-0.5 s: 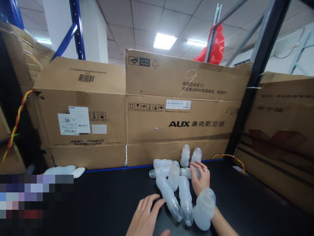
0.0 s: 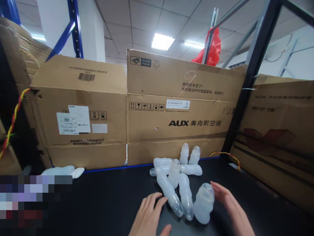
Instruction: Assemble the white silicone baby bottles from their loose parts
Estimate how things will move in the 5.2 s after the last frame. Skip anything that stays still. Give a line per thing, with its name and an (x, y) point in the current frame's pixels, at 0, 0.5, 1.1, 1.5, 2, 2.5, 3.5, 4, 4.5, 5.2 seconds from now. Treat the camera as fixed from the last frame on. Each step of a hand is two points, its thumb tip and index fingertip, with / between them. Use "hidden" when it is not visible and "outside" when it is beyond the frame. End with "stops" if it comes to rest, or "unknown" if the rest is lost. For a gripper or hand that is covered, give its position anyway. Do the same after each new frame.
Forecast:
white silicone baby bottle: (204, 203) (196, 201) (181, 193) (193, 194) (193, 194) (193, 194) (193, 194) (193, 194) (193, 194) (175, 206)
white silicone baby bottle: (169, 194) (169, 194) (149, 181) (145, 184) (140, 185) (134, 186) (134, 186) (131, 178) (131, 166) (131, 166)
white silicone baby bottle: (174, 174) (174, 174) (174, 174) (160, 176) (163, 180) stops
white silicone baby bottle: (185, 195) (185, 195) (172, 202) (173, 198) (173, 198) (173, 198) (173, 198) (162, 197) (156, 193) (151, 194)
white silicone baby bottle: (191, 170) (191, 170) (191, 170) (191, 170) (191, 170) (191, 170) (191, 170) (191, 170) (193, 165) (207, 193)
white silicone baby bottle: (184, 154) (184, 154) (184, 154) (184, 154) (184, 154) (184, 154) (184, 156) (174, 161) (171, 166) (178, 160)
white silicone baby bottle: (195, 155) (195, 155) (195, 155) (195, 155) (195, 155) (195, 154) (191, 148) (197, 159) (194, 158) (194, 158)
left hand: (163, 229)/(168, 200) (159, 225)/(165, 195) (153, 210)/(158, 189) (149, 202)/(151, 178) unknown
right hand: (221, 196)/(212, 184) (202, 213)/(198, 197) (177, 189)/(178, 173) (160, 180)/(152, 169) (191, 161)/(190, 156) (187, 160)/(191, 153) (188, 155)/(189, 154) (177, 164)/(176, 158) (176, 164)/(173, 162) outside/(161, 214)

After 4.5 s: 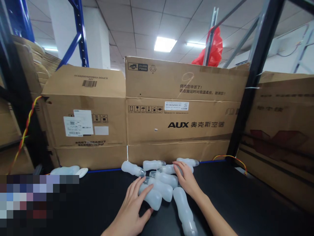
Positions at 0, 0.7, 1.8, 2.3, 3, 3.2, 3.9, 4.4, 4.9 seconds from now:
white silicone baby bottle: (184, 211) (167, 210) (151, 197) (161, 192) (146, 204) (144, 209) (144, 206) (124, 179) (143, 202)
white silicone baby bottle: (151, 195) (147, 197) (124, 185) (126, 188) (129, 184) (125, 182) stops
white silicone baby bottle: (189, 169) (195, 202) stops
clear dome bottle cap: hidden hidden (145, 198) (113, 190) (118, 188) (114, 193) stops
clear silicone nipple: hidden hidden hidden hidden hidden hidden hidden (144, 200) (133, 207)
white bottle collar ring: hidden hidden hidden hidden hidden hidden (152, 200) (123, 166) (148, 196)
left hand: (145, 207)/(153, 187) (150, 216)/(152, 191) (145, 201)/(148, 187) (122, 184)/(114, 193) (123, 184)/(125, 179) (142, 202)/(144, 192) (144, 226)/(145, 200) (131, 183)/(132, 179) (143, 211)/(146, 192)
right hand: (176, 168)/(172, 166) outside/(158, 218) (147, 210)/(144, 189) (157, 179)/(156, 176) (148, 203)/(160, 192) (147, 203)/(160, 196) (155, 180)/(157, 195) (149, 190)/(148, 200) (155, 187)/(149, 193)

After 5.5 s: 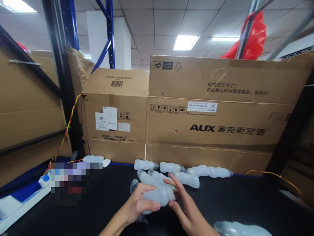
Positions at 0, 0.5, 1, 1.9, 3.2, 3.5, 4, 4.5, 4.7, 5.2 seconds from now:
white silicone baby bottle: (158, 197) (153, 189) (147, 178) (175, 210) (147, 179) stops
white silicone baby bottle: (159, 177) (159, 177) (159, 177) (159, 177) (138, 168) (140, 171) stops
white silicone baby bottle: (186, 179) (186, 179) (186, 179) (184, 177) (180, 184) (175, 199) (190, 184) (191, 183) (186, 188) (176, 205)
white bottle collar ring: (170, 193) (165, 184) (172, 188) (103, 206) stops
clear dome bottle cap: hidden hidden hidden (171, 173) (178, 178) (171, 194) (154, 185) (129, 177) (132, 188) (118, 195)
clear silicone nipple: hidden hidden hidden hidden hidden hidden (181, 179) (185, 177) (179, 181) (164, 201)
white bottle collar ring: hidden hidden hidden hidden hidden hidden (184, 181) (186, 179) (180, 184) (168, 203)
left hand: (160, 209)/(161, 206) (156, 202)/(156, 200) (153, 185)/(153, 177) (179, 235)/(178, 207) (150, 189)/(149, 166) (160, 203)/(168, 188) (149, 186)/(151, 182) (131, 179)/(130, 177) (128, 182)/(135, 173) (164, 205)/(167, 205)
right hand: (173, 199)/(171, 177) (172, 193)/(168, 183) (170, 194)/(168, 187) (185, 190)/(177, 188) (179, 190)/(178, 180) (169, 208)/(170, 200) (183, 184)/(186, 182) (184, 185)/(184, 178) (179, 190)/(178, 182) (166, 218)/(166, 200)

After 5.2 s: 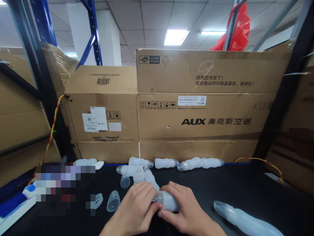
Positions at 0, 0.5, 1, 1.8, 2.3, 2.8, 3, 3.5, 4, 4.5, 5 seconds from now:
white silicone baby bottle: (128, 170) (128, 170) (128, 170) (128, 170) (128, 170) (128, 170) (128, 170) (128, 170) (128, 170) (141, 173) (154, 173)
white silicone baby bottle: (150, 180) (150, 180) (150, 180) (150, 180) (150, 180) (150, 180) (150, 180) (150, 180) (150, 180) (150, 180) (172, 179)
white silicone baby bottle: (168, 201) (161, 203) (193, 170) (165, 204) (167, 197) (195, 167) (185, 181) (166, 200) (160, 189) (162, 198) (145, 205)
clear silicone nipple: (156, 198) (134, 183) (115, 170) (120, 208) stops
white bottle collar ring: (161, 199) (152, 201) (185, 167) (162, 207) (161, 202) (130, 180) (119, 173) (126, 176) (115, 193) stops
clear dome bottle cap: hidden hidden hidden hidden hidden hidden hidden hidden hidden (156, 175) (171, 172)
left hand: (157, 202)/(160, 201) (150, 188)/(152, 200) (120, 163)/(116, 177) (162, 218)/(165, 193) (165, 201)/(159, 206) (141, 181)/(135, 173) (125, 170)/(120, 165) (125, 179)/(129, 172) (124, 169)/(125, 166) (123, 168)/(128, 166) (132, 176)/(131, 161)
right hand: (159, 214)/(160, 196) (154, 210)/(155, 191) (185, 168)/(190, 160) (167, 190)/(168, 204) (167, 199)/(161, 190) (201, 164)/(196, 159) (181, 170)/(178, 167) (165, 193)/(162, 188) (161, 194)/(161, 181) (159, 198)/(158, 185) (172, 184)/(171, 172)

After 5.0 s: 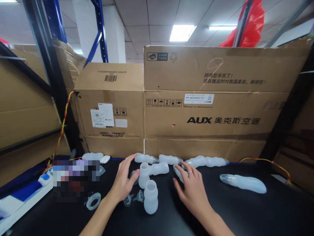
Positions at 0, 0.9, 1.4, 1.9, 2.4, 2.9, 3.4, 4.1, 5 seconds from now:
white silicone baby bottle: (144, 176) (144, 176) (130, 169) (127, 169) stops
white silicone baby bottle: (158, 168) (158, 168) (158, 169) (158, 169) (176, 170) (203, 172) stops
white silicone baby bottle: (180, 173) (183, 174) (184, 175) (184, 174) (188, 166) (175, 183) (202, 161) (178, 181) (197, 164)
white silicone baby bottle: (151, 197) (143, 191) (130, 185) (129, 190) stops
clear dome bottle cap: (176, 168) (178, 167) (177, 168) (177, 168) (180, 155) (165, 182) (160, 181) (141, 167) (141, 167)
clear silicone nipple: hidden hidden hidden hidden hidden hidden (190, 152) (165, 182) (158, 178)
white bottle collar ring: hidden hidden hidden hidden hidden hidden (195, 156) (169, 180) (190, 160)
left hand: (138, 170)/(137, 156) (166, 175)/(153, 162) (152, 166)/(142, 158) (155, 173)/(151, 163) (170, 192)/(167, 171) (167, 184)/(168, 176) (161, 185)/(160, 178) (166, 188)/(169, 176) (161, 177)/(158, 183)
right hand: (177, 179)/(176, 168) (183, 178)/(183, 168) (184, 178)/(183, 169) (184, 178)/(183, 169) (185, 169)/(186, 159) (180, 191)/(167, 177) (199, 164)/(198, 154) (181, 187)/(169, 176) (195, 166)/(193, 157)

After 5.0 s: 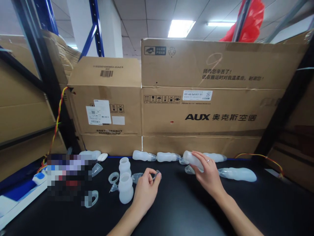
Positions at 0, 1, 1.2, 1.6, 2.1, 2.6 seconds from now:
white silicone baby bottle: (194, 161) (171, 184) (170, 181) (170, 181) (171, 179) (190, 164)
white bottle collar ring: (187, 157) (165, 183) (162, 178) (164, 180) (163, 180) (161, 183)
left hand: (158, 174)/(156, 180) (162, 179)/(164, 180) (164, 181)/(164, 177) (162, 174)/(162, 186) (168, 181)/(166, 184) (161, 187)/(161, 179)
right hand: (193, 163)/(191, 153) (176, 187)/(167, 179) (173, 190)/(166, 177) (178, 183)/(165, 177) (176, 184)/(167, 179) (187, 166)/(188, 158)

